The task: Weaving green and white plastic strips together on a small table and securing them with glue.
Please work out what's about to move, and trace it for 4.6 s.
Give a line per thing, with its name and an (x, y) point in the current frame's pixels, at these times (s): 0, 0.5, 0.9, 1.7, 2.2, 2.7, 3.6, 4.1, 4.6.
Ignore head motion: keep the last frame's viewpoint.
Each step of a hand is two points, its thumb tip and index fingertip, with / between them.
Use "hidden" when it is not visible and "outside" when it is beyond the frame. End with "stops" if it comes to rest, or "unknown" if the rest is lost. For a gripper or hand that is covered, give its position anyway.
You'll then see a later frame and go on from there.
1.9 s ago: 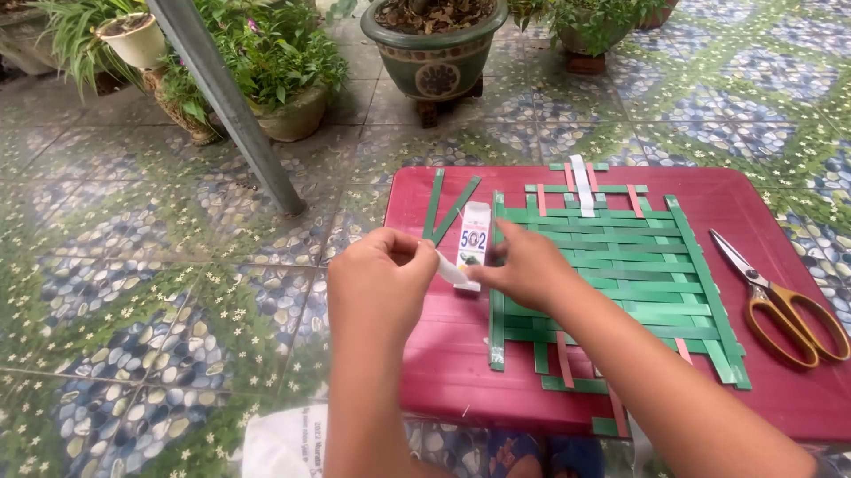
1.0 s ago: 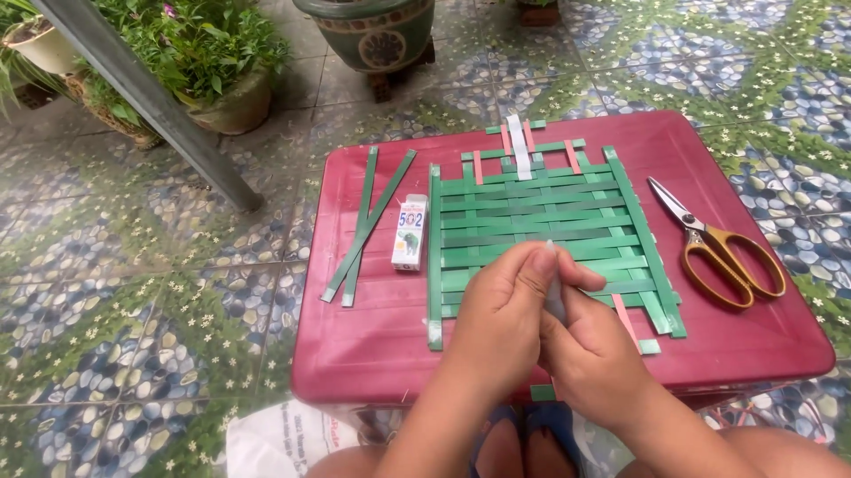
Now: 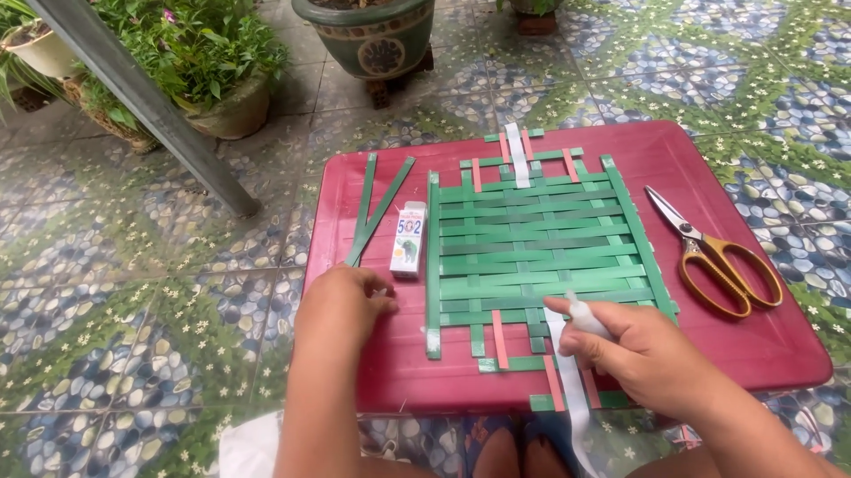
small white glue bottle: (585, 319) (598, 310) (599, 314) (618, 316) (598, 338) (585, 354) (572, 352) stops
left hand: (391, 307)/(389, 299) (441, 324)/(425, 285) (466, 352)/(449, 307) (465, 313)/(447, 299) (509, 359)/(503, 347) (509, 340)/(501, 330) (508, 345)/(505, 337) stops
right hand: (570, 343)/(548, 317) (577, 333)/(576, 328) (600, 340)/(551, 319) (621, 343)/(605, 306) (598, 358)/(594, 339) (591, 374)/(581, 351) (582, 367)/(573, 351) stops

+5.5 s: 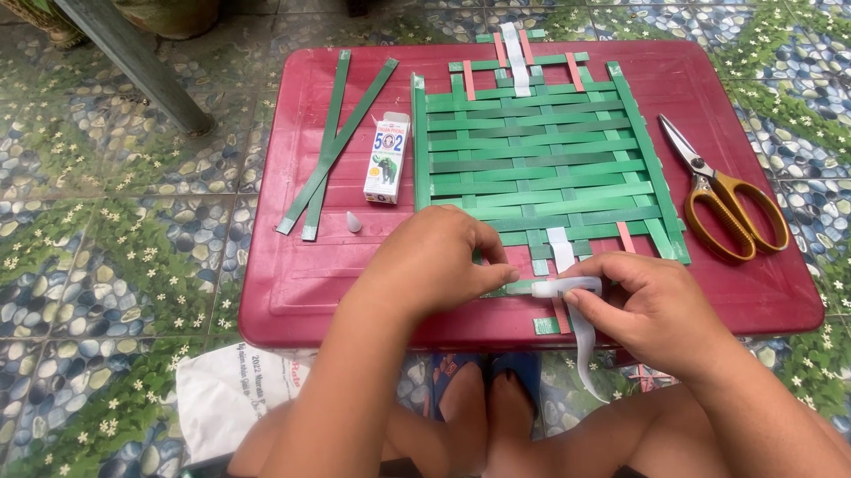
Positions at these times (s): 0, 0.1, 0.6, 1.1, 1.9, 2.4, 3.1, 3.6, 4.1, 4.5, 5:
small white glue bottle: (566, 287) (568, 288) (615, 269) (630, 252) (598, 254) (577, 268) (572, 276) (568, 273) (562, 273) (553, 260) (319, 170)
small translucent glue cap: (352, 222) (352, 222) (352, 222) (352, 222) hidden hidden (514, 235) (531, 254) (520, 254) (526, 246) (422, 197)
left hand: (501, 278)/(494, 268) (498, 278)/(495, 268) (504, 277)/(495, 270) (504, 301)/(491, 282) (343, 220)/(320, 212) (449, 227)/(443, 220) (559, 268)/(547, 227) (569, 290)/(563, 257) (565, 293)/(545, 255) (576, 286)/(561, 258) (353, 185)/(336, 165)
right hand: (578, 301)/(570, 284) (580, 304)/(571, 285) (626, 282)/(613, 264) (649, 263)/(632, 244) (622, 268)/(596, 234) (600, 281)/(574, 251) (591, 289)/(565, 264) (576, 296)/(563, 270) (570, 294)/(557, 267) (570, 289)/(562, 263) (660, 235)/(644, 208)

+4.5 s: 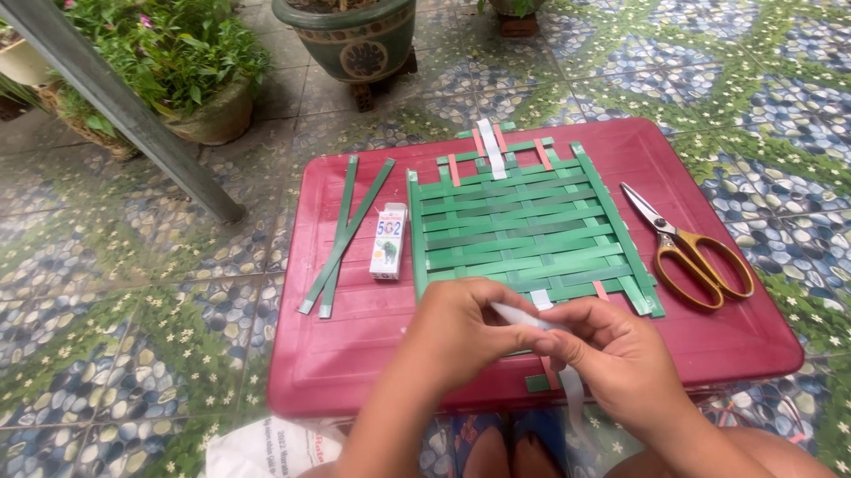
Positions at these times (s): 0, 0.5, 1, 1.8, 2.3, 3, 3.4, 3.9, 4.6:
small white glue bottle: (527, 320) (326, 262) (343, 260) (339, 250) (343, 245) (345, 236) (352, 238) stops
small translucent glue cap: (501, 309) (408, 273) (335, 245) (332, 231) (337, 227) (341, 216) stops
yellow-handled scissors: (679, 242) (679, 242) (671, 240) (716, 264) (705, 250) (681, 229) (655, 236) (652, 235) (628, 240)
left hand: (542, 344)/(530, 319) (354, 271)/(341, 255) (367, 277)/(326, 239) (392, 282)/(387, 285) (352, 256)/(326, 236) (354, 256)/(346, 242) (359, 252)/(351, 247) (364, 257)/(353, 246) (416, 309)/(409, 298)
right hand: (546, 344)/(539, 321) (619, 290)/(605, 266) (653, 234)/(656, 233) (698, 249)/(728, 260) (702, 235)/(715, 221) (685, 210)/(694, 198) (653, 225)/(664, 210) (653, 225)/(660, 210) (628, 224)/(625, 211)

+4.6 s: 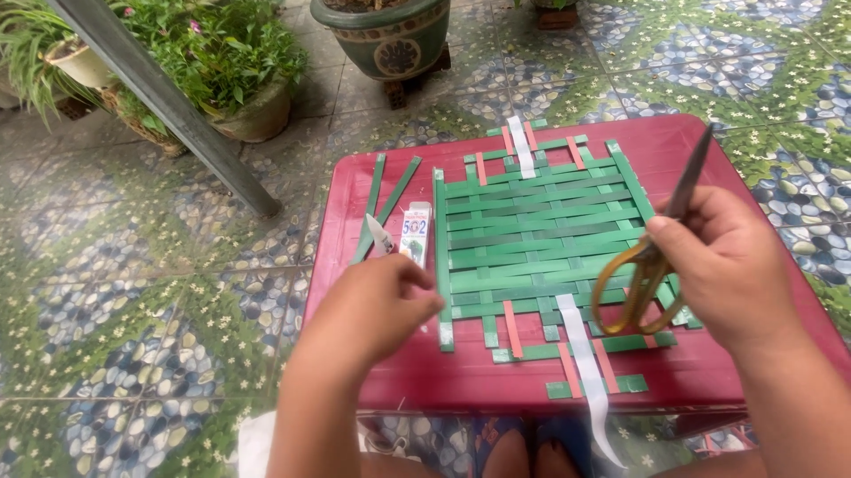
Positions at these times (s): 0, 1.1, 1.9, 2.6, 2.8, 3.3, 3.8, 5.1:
yellow-handled scissors: (661, 243) (561, 271) (547, 281) (609, 313) (587, 329) (582, 336) (573, 334) (572, 333)
left hand: (437, 307)/(431, 296) (500, 326)/(489, 305) (496, 321)/(490, 301) (506, 329)/(491, 299) stops
right hand: (661, 225)/(658, 212) (553, 271)/(553, 254) (534, 286)/(534, 269) (581, 309)/(569, 310) (560, 338)/(555, 337) (550, 350)/(557, 345) (541, 350)/(554, 342) (542, 346)/(557, 339)

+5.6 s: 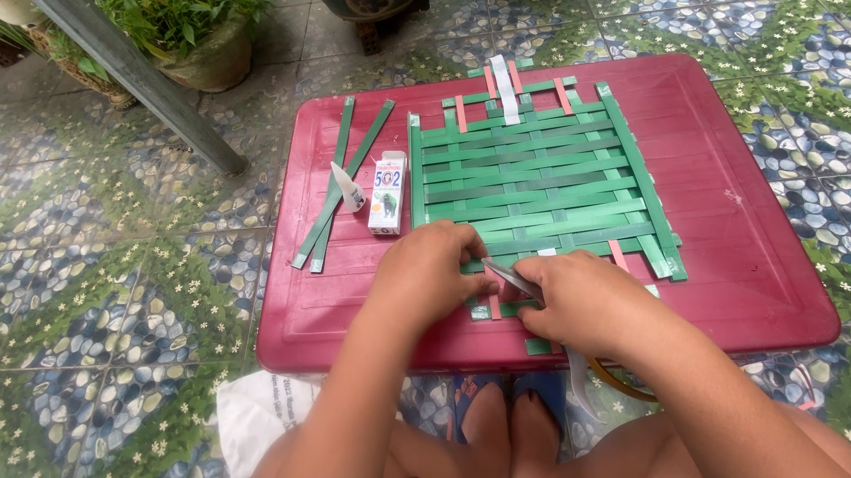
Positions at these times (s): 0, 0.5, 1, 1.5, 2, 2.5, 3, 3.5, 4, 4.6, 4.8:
yellow-handled scissors: (558, 301) (550, 306) (546, 310) (548, 310) (547, 310) (584, 286) (573, 240) (522, 256) stops
left hand: (486, 289)/(481, 260) (477, 291)/(479, 261) (475, 294)/(478, 260) (465, 302)/(470, 280) (483, 317)/(487, 282) (483, 315)/(484, 289) (485, 319)/(482, 289) (483, 320)/(478, 294) (493, 317)/(473, 304) (494, 293)/(516, 230) (494, 257)/(519, 203)
right hand: (528, 317)/(531, 306) (527, 321)/(513, 305) (526, 320)/(512, 311) (528, 322)/(516, 317) (529, 322)/(510, 308) (567, 284)/(542, 296) (563, 215)/(554, 217) (503, 263)/(494, 263) (488, 265)/(478, 286) stops

